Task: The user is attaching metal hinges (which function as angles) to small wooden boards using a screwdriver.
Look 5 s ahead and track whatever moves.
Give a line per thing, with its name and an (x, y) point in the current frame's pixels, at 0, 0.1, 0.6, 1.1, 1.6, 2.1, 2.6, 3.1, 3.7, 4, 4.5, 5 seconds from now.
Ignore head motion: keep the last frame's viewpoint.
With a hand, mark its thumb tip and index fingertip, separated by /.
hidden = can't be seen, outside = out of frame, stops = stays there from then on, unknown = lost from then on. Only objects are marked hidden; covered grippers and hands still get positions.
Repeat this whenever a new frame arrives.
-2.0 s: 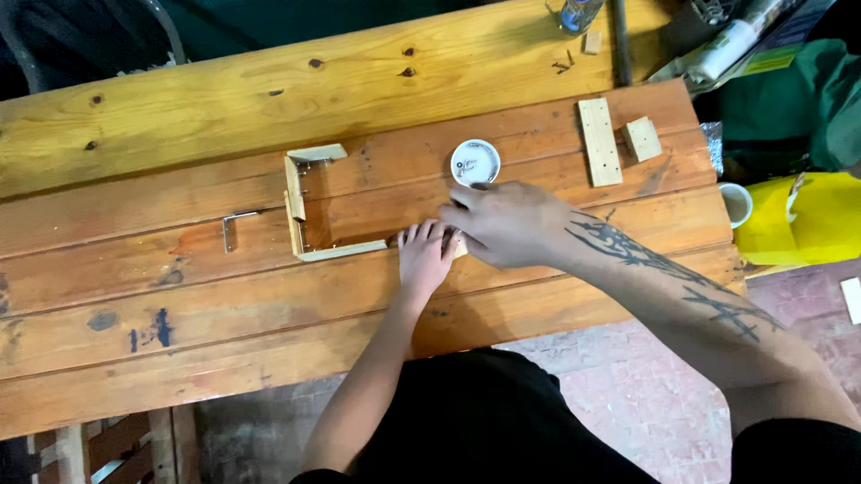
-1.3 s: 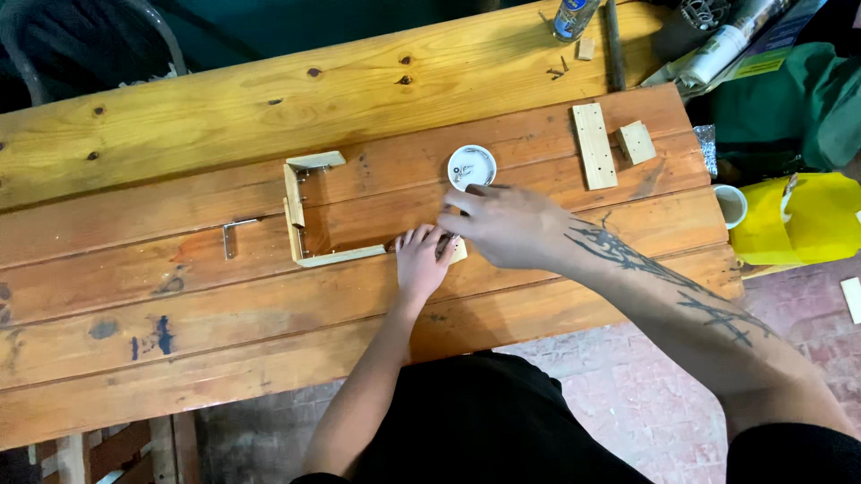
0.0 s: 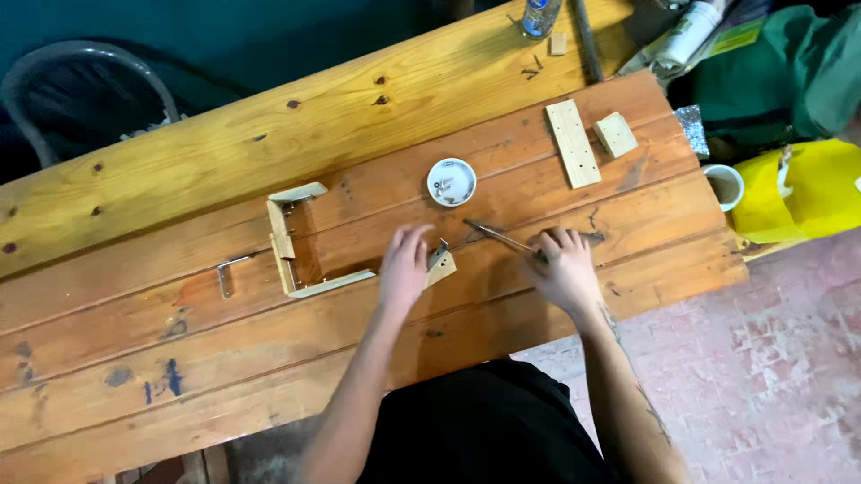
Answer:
screwdriver with black and green handle: (519, 246) (537, 201) stops
metal angle bracket: (437, 253) (435, 251) (300, 277) (221, 281) (218, 279) stops
medium wooden board with holes: (437, 268) (439, 267) (427, 273) (427, 273) (427, 273) (428, 272) (439, 248) (573, 143) (570, 149) stops
left hand: (423, 245)/(431, 225) (425, 263)/(433, 243) (300, 294)/(296, 284) (232, 297)/(219, 296) (223, 290)/(196, 302) (407, 297)/(407, 267) (413, 284)/(409, 276) (421, 300)/(422, 300) (424, 304)/(425, 306) (424, 303)/(425, 305) (278, 249)/(278, 252) (281, 212)/(268, 215)
right hand: (525, 264)/(537, 252) (481, 260)/(489, 233) (307, 262)/(310, 261) (239, 267)/(241, 266) (224, 270)/(222, 252) (439, 295)/(448, 288) (439, 279)/(458, 247) (574, 154)/(592, 154) (602, 151)/(636, 124) (597, 150)/(629, 125) (420, 202)/(430, 166) (316, 192)/(314, 182)

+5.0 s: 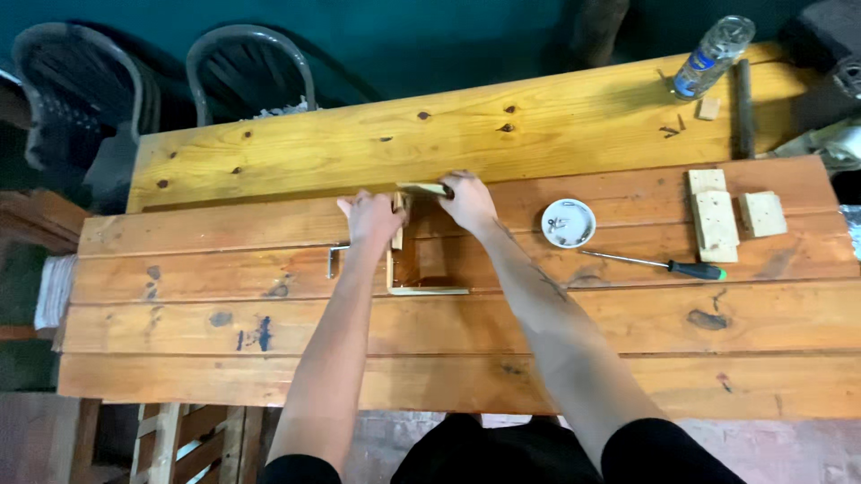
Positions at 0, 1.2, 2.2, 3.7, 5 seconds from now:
screwdriver with black and green handle: (666, 265) (666, 265) (652, 298) (566, 311) (559, 304)
short wooden board with holes: (398, 219) (528, 316) (522, 303) (522, 319) (523, 320)
small square wooden board: (424, 188) (522, 272) (514, 273) stops
left hand: (403, 210)/(389, 209) (524, 316)/(519, 294) (527, 312)/(529, 307) stops
right hand: (439, 199)/(440, 190) (533, 279)/(543, 272) (630, 302)/(657, 261) (554, 308)/(564, 303) (546, 303)/(575, 297)

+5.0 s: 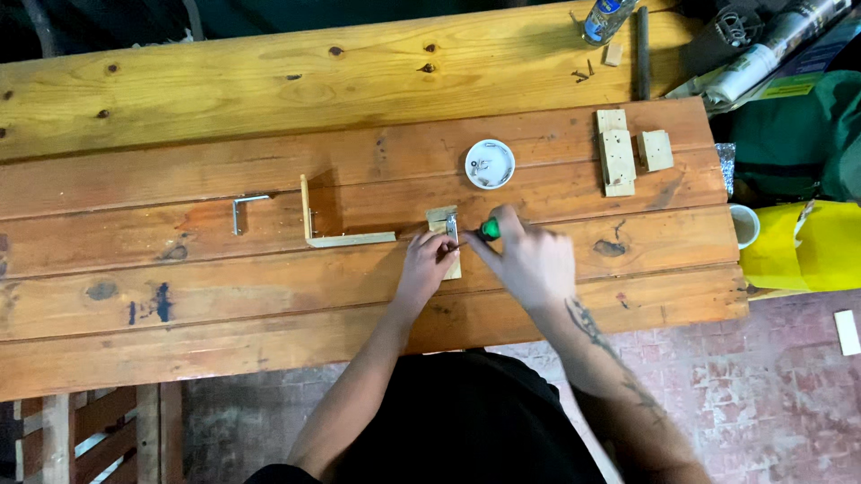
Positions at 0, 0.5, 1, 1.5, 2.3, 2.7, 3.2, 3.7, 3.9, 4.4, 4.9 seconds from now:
screwdriver with black and green handle: (483, 233) hidden hidden hidden hidden hidden (561, 247) (529, 239) (561, 238) (561, 238) (567, 233)
left hand: (456, 252)/(454, 246) (455, 255)/(447, 250) (455, 254)/(454, 247) (455, 255)/(455, 247) (457, 254)/(452, 247) (462, 253)/(457, 248) (465, 249)/(454, 249) (469, 250)/(453, 250) (462, 253)/(451, 246) (466, 245)/(453, 228) (455, 241)/(454, 237)
right hand: (471, 233)/(498, 224) (474, 252)/(458, 246) (466, 250)/(464, 234) (464, 253)/(469, 231) (484, 254)/(467, 239) (479, 254)/(476, 237) (568, 263)/(587, 254) (520, 257)/(531, 256) (460, 251)/(466, 244) (494, 177)/(498, 173) (572, 256)/(581, 236)

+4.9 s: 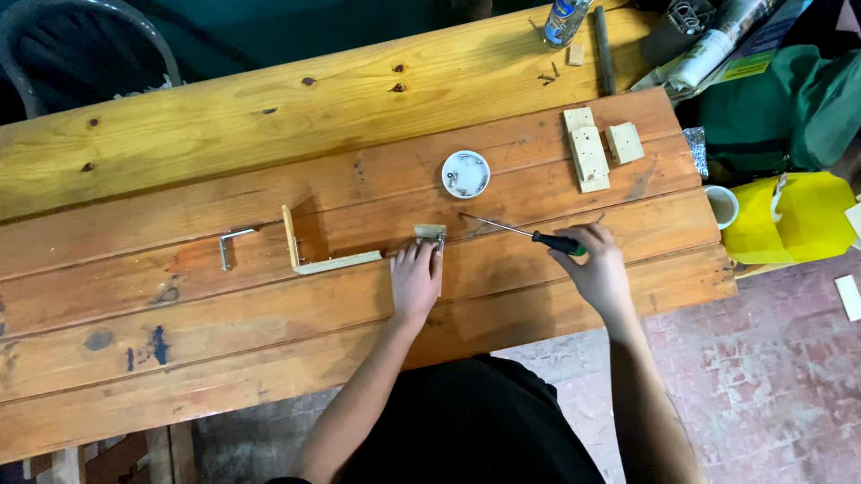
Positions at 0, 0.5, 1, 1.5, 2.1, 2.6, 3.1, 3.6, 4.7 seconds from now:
screwdriver with black and green handle: (533, 235) (504, 227) (467, 244) (461, 244) (436, 247) hidden hidden hidden (542, 241)
right hand: (551, 255)/(557, 235) (495, 230)/(506, 218) (460, 244)/(474, 235) (459, 243)/(470, 233) (450, 237)/(481, 232) (447, 247)/(433, 236) (431, 264)/(427, 236) (443, 253)/(430, 240) (551, 250)/(550, 242)

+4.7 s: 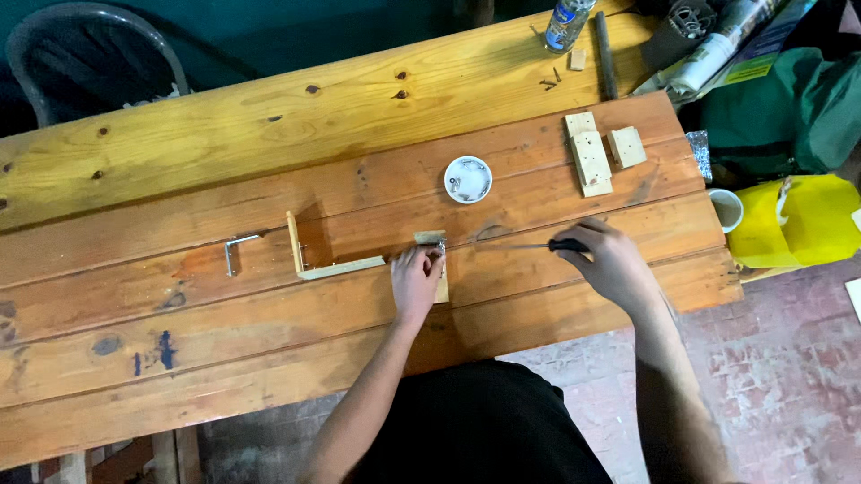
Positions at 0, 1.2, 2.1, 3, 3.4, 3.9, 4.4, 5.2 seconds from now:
screwdriver with black and green handle: (545, 245) (528, 261) (528, 261) (528, 261) (530, 262) (524, 241) (469, 235) (471, 241)
short wooden board with holes: (440, 282) (442, 280) (437, 269) (556, 155) (549, 159) stops
small square wooden board: (429, 238) (431, 237) (399, 261) (426, 291) (436, 262) (434, 252) stops
metal angle bracket: (441, 251) (440, 249) (427, 288) (443, 313) (447, 288) (448, 272) stops
left hand: (444, 257)/(437, 254) (445, 262)/(436, 259) (421, 274)/(408, 257) (445, 297)/(419, 273) (451, 270)/(427, 245) (446, 258)/(426, 234) (443, 258)/(445, 232) (446, 258)/(446, 231)
right hand: (554, 253)/(554, 246) (464, 240)/(467, 239) (437, 261)/(437, 251) (545, 185)/(560, 178) (533, 290)/(555, 254) (522, 245)/(532, 230) (461, 239)/(466, 225) (463, 243)/(472, 231)

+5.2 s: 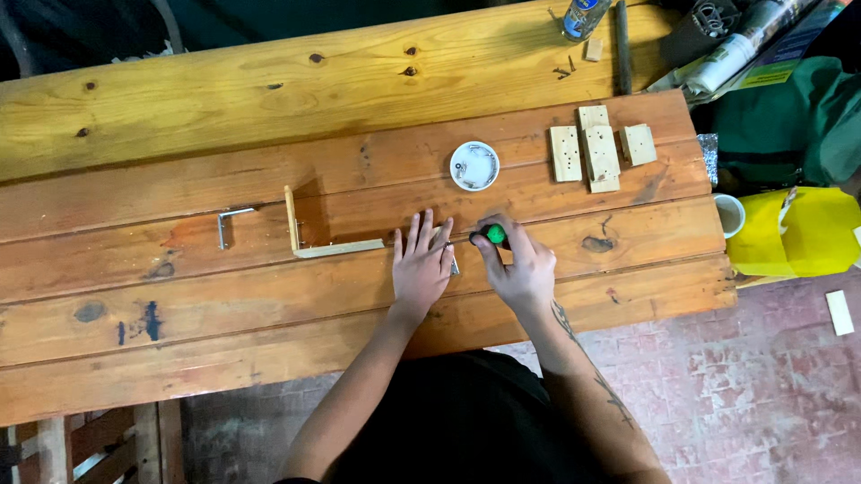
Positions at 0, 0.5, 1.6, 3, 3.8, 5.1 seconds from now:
screwdriver with black and green handle: (486, 235) (489, 237) (448, 245) hidden (545, 208) (502, 215)
small square wooden board: (439, 241) (439, 242) hidden (436, 241) (440, 263) (444, 241)
metal angle bracket: (453, 263) (455, 265) hidden (451, 267) (448, 257) (440, 231)
left hand: (450, 247)/(451, 220) (450, 249)/(451, 220) (450, 253)/(445, 231) (448, 250)/(451, 226) (448, 229)/(452, 215) (463, 253)/(434, 234)
right hand: (474, 235)/(485, 224) (475, 230)/(494, 229) (437, 272)/(450, 231) (468, 239)/(450, 220) (541, 218)/(545, 198) (486, 227)/(498, 200)

